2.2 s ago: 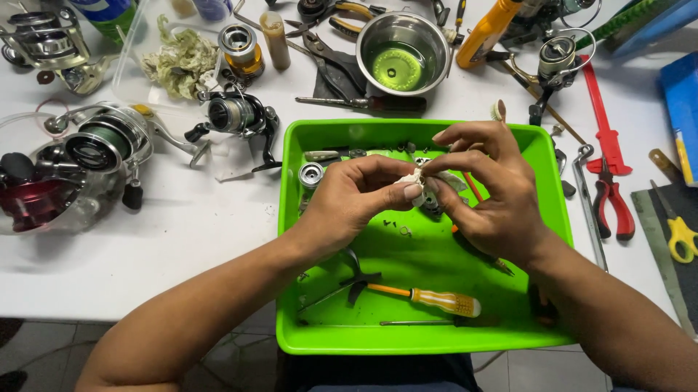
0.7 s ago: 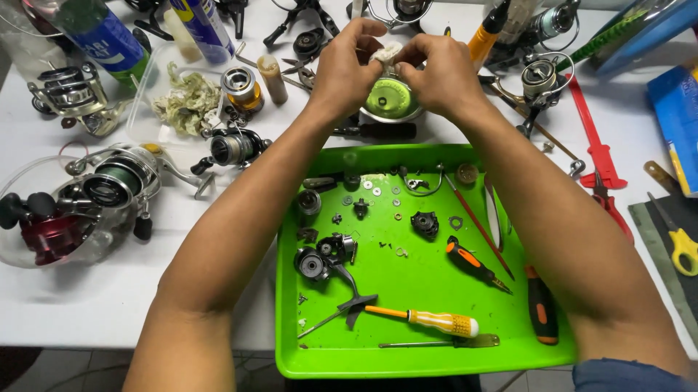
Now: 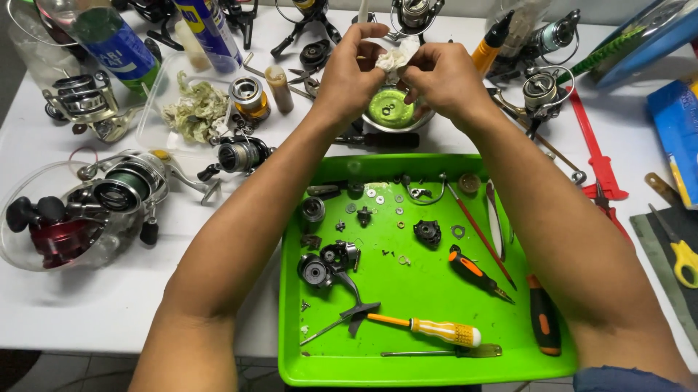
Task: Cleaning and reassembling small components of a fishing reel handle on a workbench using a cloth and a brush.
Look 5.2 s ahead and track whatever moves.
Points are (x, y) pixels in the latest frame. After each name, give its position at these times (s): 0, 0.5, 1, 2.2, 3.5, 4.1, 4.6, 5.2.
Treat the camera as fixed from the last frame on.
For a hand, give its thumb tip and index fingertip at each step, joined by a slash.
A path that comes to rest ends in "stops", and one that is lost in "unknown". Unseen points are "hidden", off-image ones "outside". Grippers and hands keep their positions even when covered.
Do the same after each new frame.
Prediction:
crumpled white cloth: (394, 58) (391, 57) (392, 56) (394, 68) (402, 48) (395, 145) (333, 254) (337, 248)
left hand: (381, 73)/(388, 33) (384, 73)/(385, 34) (379, 76)/(382, 33) (373, 74)/(373, 30) (394, 42)/(398, 47) (392, 121)/(393, 124) (353, 226)/(350, 224) (359, 217)/(357, 218)
right hand: (405, 73)/(401, 76) (396, 74)/(402, 79) (388, 75)/(398, 76) (415, 46)/(416, 49) (416, 34)/(415, 26) (429, 148)/(427, 127) (470, 270)/(466, 249) (409, 262)/(417, 255)

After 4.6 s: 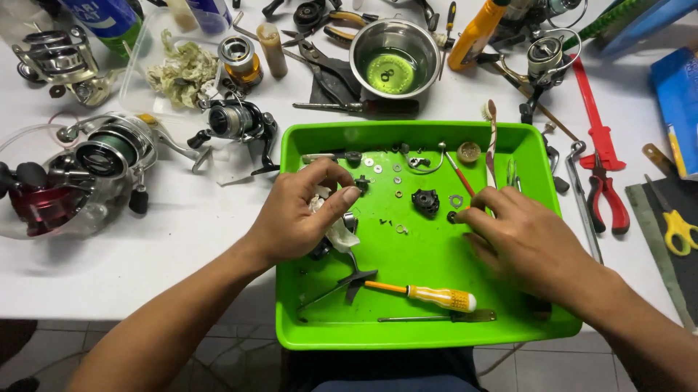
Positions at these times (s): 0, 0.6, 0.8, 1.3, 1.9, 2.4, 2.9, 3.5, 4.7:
crumpled white cloth: (333, 221) (335, 216) (336, 197) (323, 174) (320, 175) (322, 176) (319, 177) (328, 176) (263, 218)
stainless steel bowl: (395, 60) (395, 60) (395, 60) (395, 60) (388, 58) (391, 42) (419, 143) (430, 242) (422, 234)
left hand: (354, 192)/(350, 191) (359, 183)/(357, 184) (361, 163)/(358, 166) (351, 148)/(346, 156) (347, 152)/(339, 157) (343, 152)/(337, 158) (309, 127)/(325, 144) (328, 134)/(329, 148) (278, 201)/(272, 197)
right hand: (469, 240)/(466, 219) (408, 232)/(416, 226) (421, 175)/(429, 167) (417, 50)/(424, 62) (432, 50)/(433, 64) (431, 34)/(440, 48) (460, 118)/(456, 111) (462, 219)/(458, 203) (438, 254)/(445, 243)

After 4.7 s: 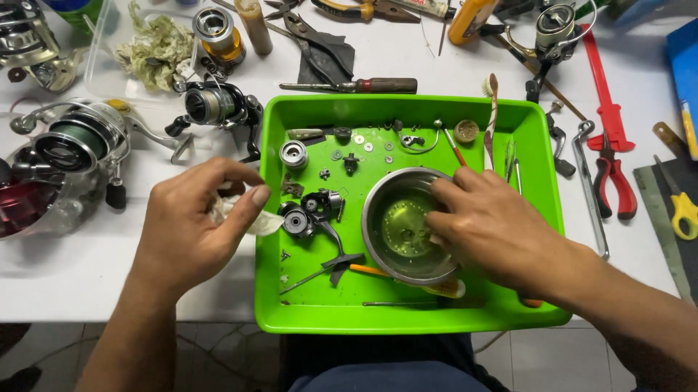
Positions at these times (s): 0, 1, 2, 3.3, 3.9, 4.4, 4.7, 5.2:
crumpled white cloth: (245, 216) (163, 243) stops
left hand: (265, 193)/(258, 189) (305, 214)/(295, 195) (423, 227)/(426, 214) (422, 226)/(422, 216) (421, 224)/(419, 211) (421, 223)/(424, 211) (421, 224)/(426, 212) (421, 231)/(427, 213)
right hand: (437, 243)/(444, 231) (419, 236)/(424, 222) (433, 240)/(427, 218) (432, 235)/(433, 224) (428, 233)/(434, 213) (429, 223)/(437, 213) (426, 228)/(433, 208) (428, 224)/(433, 207)

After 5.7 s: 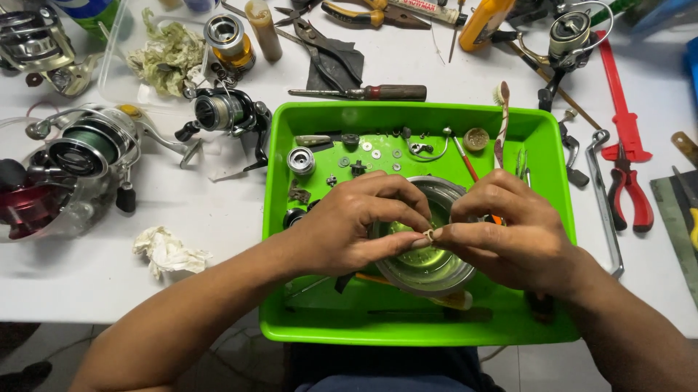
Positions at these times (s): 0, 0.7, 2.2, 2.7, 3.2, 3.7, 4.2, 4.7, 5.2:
thin yellow paintbrush: (563, 93) (563, 93) (563, 93) (563, 93) (563, 93) (563, 93) (563, 93) (565, 92) (583, 107)
left hand: (424, 241)/(429, 236) (421, 233)/(427, 226) (425, 237)/(425, 221) (417, 227)/(415, 215) (420, 235)/(420, 219) (421, 238)/(418, 224) (419, 229)/(413, 218) (415, 231)/(411, 219) (412, 231)/(410, 220)
right hand: (440, 241)/(436, 233) (438, 245)/(456, 224) (438, 235)/(432, 227) (436, 231)/(446, 218) (429, 238)/(429, 223) (429, 237)/(432, 226) (591, 100)/(603, 99) (579, 114)/(590, 106) (596, 128)/(609, 122)

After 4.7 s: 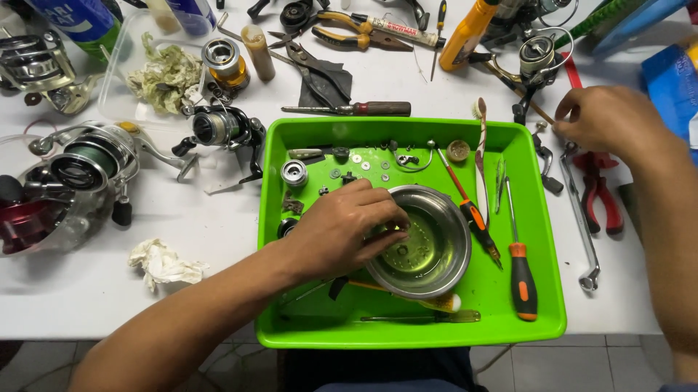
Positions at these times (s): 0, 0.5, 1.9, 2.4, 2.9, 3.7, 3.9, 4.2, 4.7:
thin yellow paintbrush: (534, 107) (551, 120) hidden hidden (561, 217) (547, 186) (546, 202) (534, 216) (532, 236)
left hand: (407, 237)/(403, 226) (404, 238)/(402, 227) (398, 231)/(399, 221) (397, 227)/(401, 218) (396, 226)/(400, 214) (405, 232)/(400, 218) stops
right hand: (553, 127)/(562, 120) (569, 140)/(581, 134) unknown

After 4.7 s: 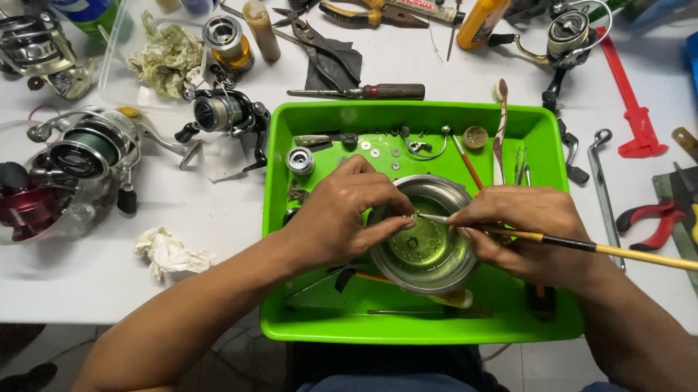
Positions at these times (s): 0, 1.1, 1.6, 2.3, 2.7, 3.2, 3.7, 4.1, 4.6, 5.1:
thin yellow paintbrush: (556, 241) (559, 224) (559, 232) (557, 234) (556, 227) (558, 228) (558, 230) (557, 232) (561, 229) (557, 236)

